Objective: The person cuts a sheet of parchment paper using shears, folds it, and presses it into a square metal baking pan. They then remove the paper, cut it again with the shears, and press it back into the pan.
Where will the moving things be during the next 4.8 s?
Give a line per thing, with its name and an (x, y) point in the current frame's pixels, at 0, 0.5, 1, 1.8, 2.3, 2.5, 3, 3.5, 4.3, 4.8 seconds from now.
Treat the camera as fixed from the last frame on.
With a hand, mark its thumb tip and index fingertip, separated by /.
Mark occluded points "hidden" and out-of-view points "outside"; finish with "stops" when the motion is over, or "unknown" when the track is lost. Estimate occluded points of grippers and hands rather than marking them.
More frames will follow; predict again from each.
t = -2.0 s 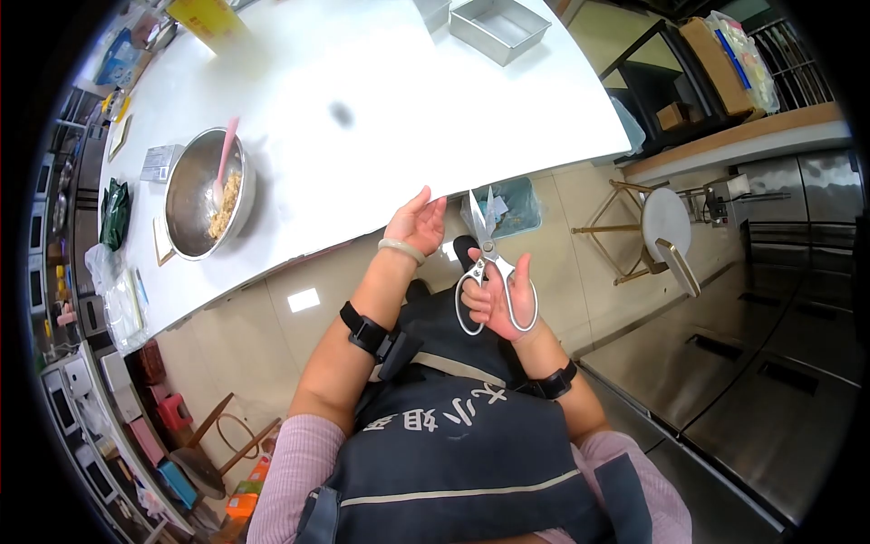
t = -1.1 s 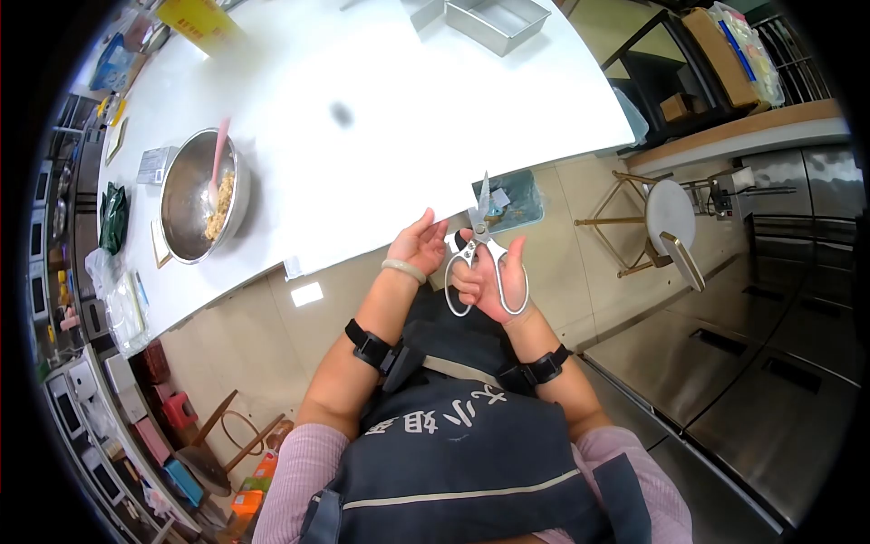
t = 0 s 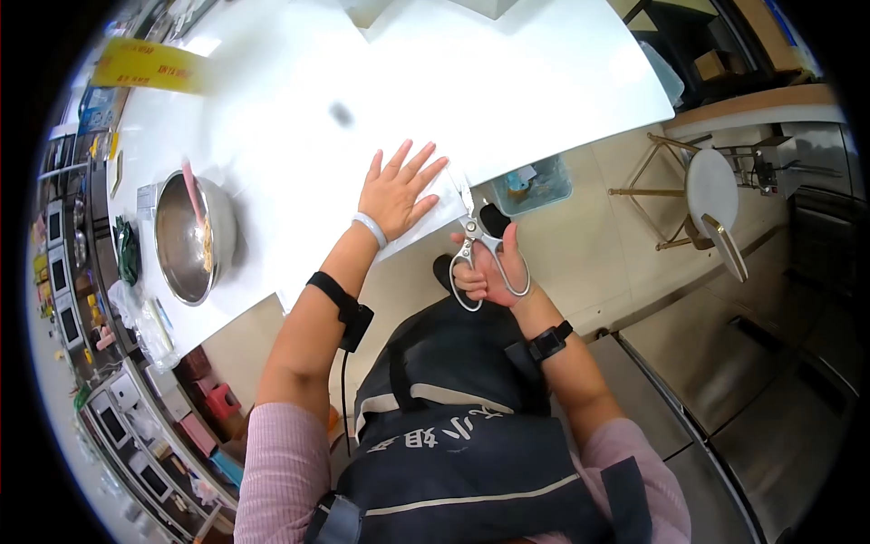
silver kitchen shears: (477, 235) (481, 222) (479, 207) (482, 245) (489, 213) (473, 219) (469, 239) (469, 231) (463, 209) (460, 197)
large parchment paper sheet: (340, 156) (350, 151) (353, 155) (358, 163) (355, 167) (360, 166) (353, 177) (372, 192) (370, 188) (379, 193)
right hand: (519, 217)/(452, 234) (528, 209)/(463, 237) (525, 188)/(460, 220) (518, 233)/(461, 262) (530, 203)/(467, 228) (519, 207)/(460, 243) (512, 225)/(462, 267) (504, 217)/(441, 238) (499, 192)/(436, 209) (502, 182)/(429, 201)

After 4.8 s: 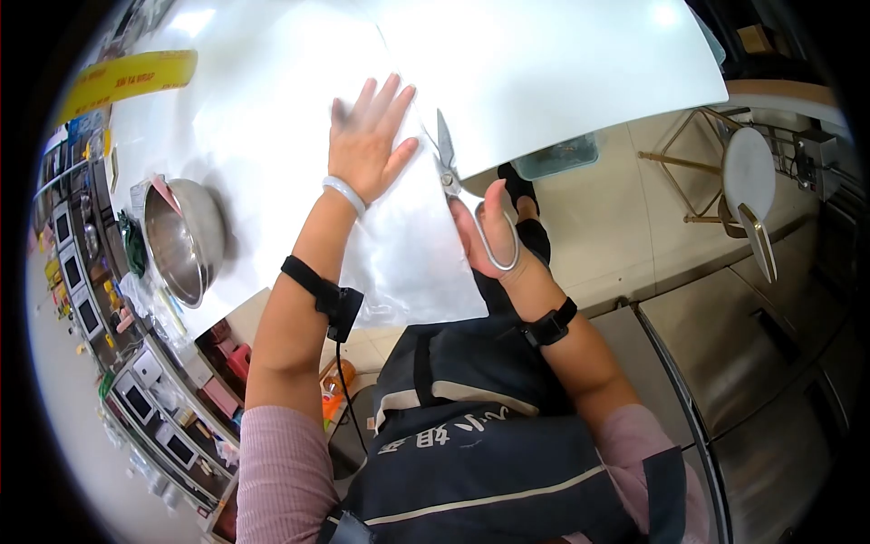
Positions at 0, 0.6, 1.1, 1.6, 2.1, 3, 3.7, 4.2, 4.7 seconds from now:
silver kitchen shears: (457, 189) (477, 213) (476, 211) (470, 209) (471, 177) (482, 196) (494, 219) (494, 187) (501, 227)
large parchment paper sheet: (360, 188) (373, 194) (371, 194) (370, 194) (368, 195) (375, 174) (377, 178) hidden hidden
right hand: (508, 174)/(422, 190) (522, 205)/(448, 205) (525, 204)/(447, 200) (510, 195)/(443, 192) (521, 166)/(444, 166) (527, 191)/(456, 194) (551, 224)/(467, 235) (553, 188)/(461, 201) (556, 229)/(474, 245)

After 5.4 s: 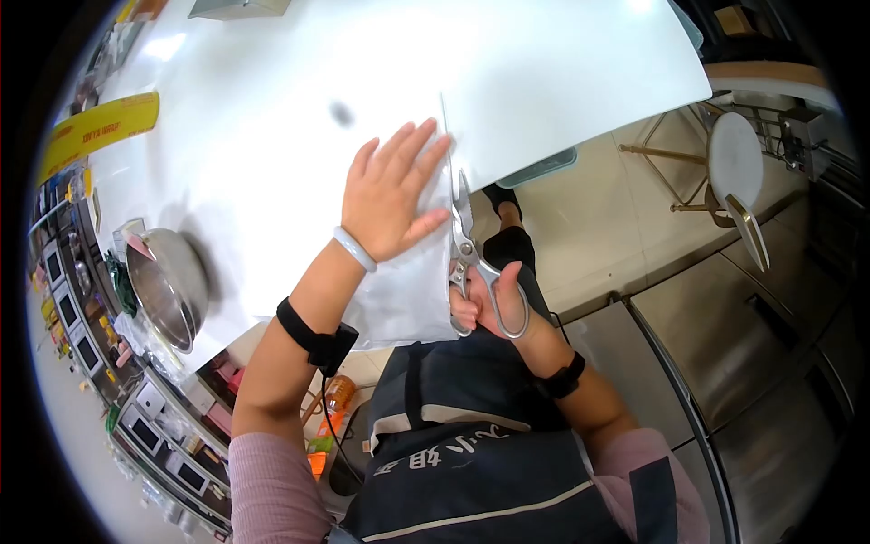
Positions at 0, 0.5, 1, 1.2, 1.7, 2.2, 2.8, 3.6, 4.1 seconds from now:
silver kitchen shears: (469, 256) (461, 230) (453, 223) (474, 210) (477, 265) (481, 266) (471, 217) (471, 183) (525, 45)
large parchment paper sheet: (347, 224) (345, 221) (343, 219) (342, 222) (345, 218) (341, 214) (341, 205) (326, 208) (317, 209)
right hand: (526, 253)/(443, 270) (522, 230)/(435, 248) (513, 221)/(427, 247) (531, 205)/(443, 228) (536, 270)/(451, 284) (533, 269)/(455, 285) (529, 213)/(437, 236) (528, 172)/(430, 199) (516, 60)/(540, 34)

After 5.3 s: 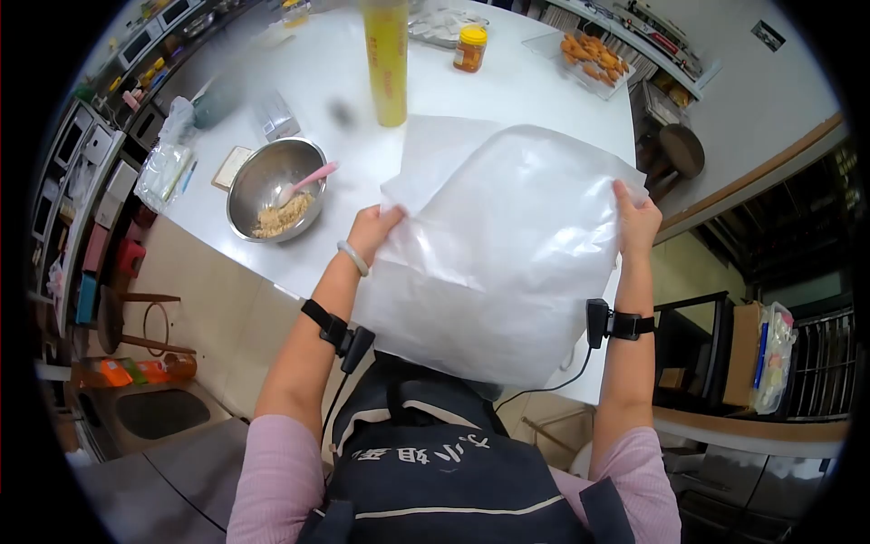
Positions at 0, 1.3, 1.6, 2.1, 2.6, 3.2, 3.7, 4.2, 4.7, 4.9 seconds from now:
large parchment paper sheet: (503, 252) (432, 234) (421, 238) (384, 247) (459, 199) (495, 227) (492, 240) (492, 239) (500, 237) (501, 243)
parchment paper offcut: (432, 156) (326, 80) (368, 75) (334, 99) stops
left hand: (407, 206)/(406, 214) (265, 100)/(274, 95) (286, 96)/(295, 94) (350, 252)/(331, 228) (329, 274)/(304, 273) (403, 226)/(404, 233) (399, 235)/(393, 245) (402, 243)/(395, 248) stops
right hand: (616, 178)/(619, 185) (504, 200)/(515, 188) (492, 204)/(494, 204) (434, 263)/(436, 250) (588, 207)/(583, 215) (604, 276)/(600, 279) (542, 239)/(558, 219) (515, 237)/(534, 217) (557, 274)/(553, 288) (556, 281)/(559, 294)

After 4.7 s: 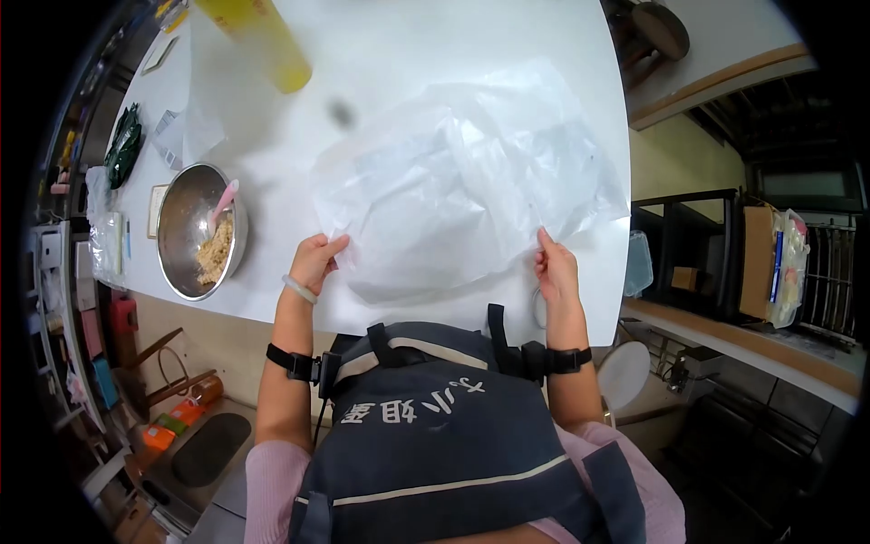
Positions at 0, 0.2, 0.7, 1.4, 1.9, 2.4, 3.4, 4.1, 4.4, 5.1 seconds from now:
large parchment paper sheet: (462, 184) (465, 191) (448, 201) (447, 193) (408, 165) (425, 200) (429, 193) (429, 193) (440, 187) (377, 189)
square metal baking pan: (404, 185) (404, 185) (404, 185) (404, 185) (411, 216) (573, 314) (350, 245) (360, 241) (361, 241) (347, 247)
left hand: (346, 233)/(344, 243) (345, 233)/(340, 246) (408, 218)/(407, 177) (332, 232)/(327, 236) (298, 168)/(303, 156) (320, 248)/(320, 239) (317, 256)/(304, 234) (324, 255)/(304, 238) (324, 253)/(307, 237) (324, 252)/(309, 231)
right hand: (543, 224)/(540, 240) (543, 232)/(549, 247) (516, 249)/(525, 259) (543, 237)/(550, 254) (467, 206)/(475, 207) (644, 294)/(645, 303) (418, 238)/(426, 237) (476, 171)/(505, 150) (512, 157)/(530, 160) (418, 209)/(419, 175)

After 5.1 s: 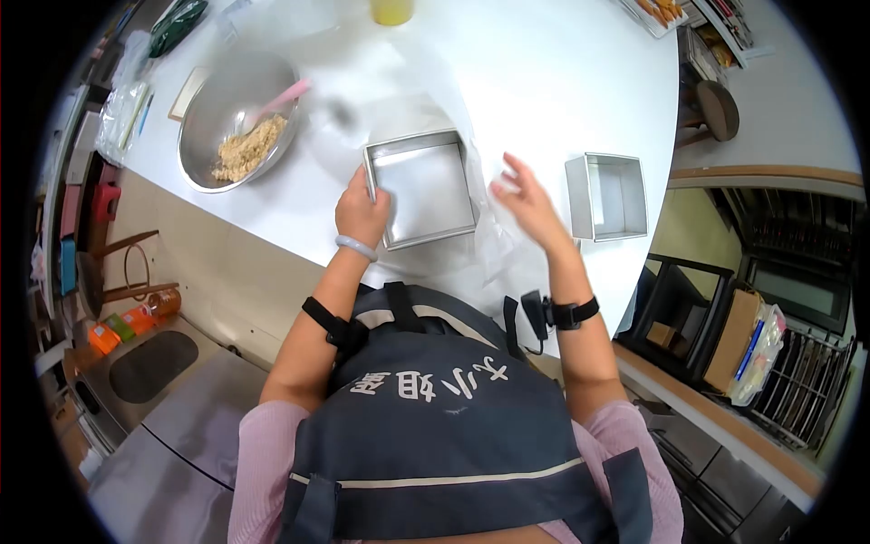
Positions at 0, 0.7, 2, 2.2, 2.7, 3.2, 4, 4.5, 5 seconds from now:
large parchment paper sheet: (442, 150) (441, 151) (496, 178) (502, 185) (495, 203) (494, 168) (727, 252) (775, 226) (489, 181)
square metal baking pan: (420, 189) (419, 189) (438, 186) (441, 179) (480, 45) (504, 38) stops
left hand: (377, 188)/(368, 162) (374, 186)/(362, 162) (387, 140)/(389, 110) (401, 131)/(393, 129) (420, 49)/(413, 53) (553, 247)/(576, 206) (685, 301)/(710, 295) (725, 303)/(797, 379) (370, 253)/(379, 252)
right hand: (496, 181)/(503, 151) (491, 221)/(485, 193) (541, 213)/(546, 211) (544, 217)/(550, 217) (556, 228)/(563, 228) (558, 214)/(560, 210) (680, 221)/(649, 190) (786, 325)/(789, 276) (557, 288)/(557, 284)

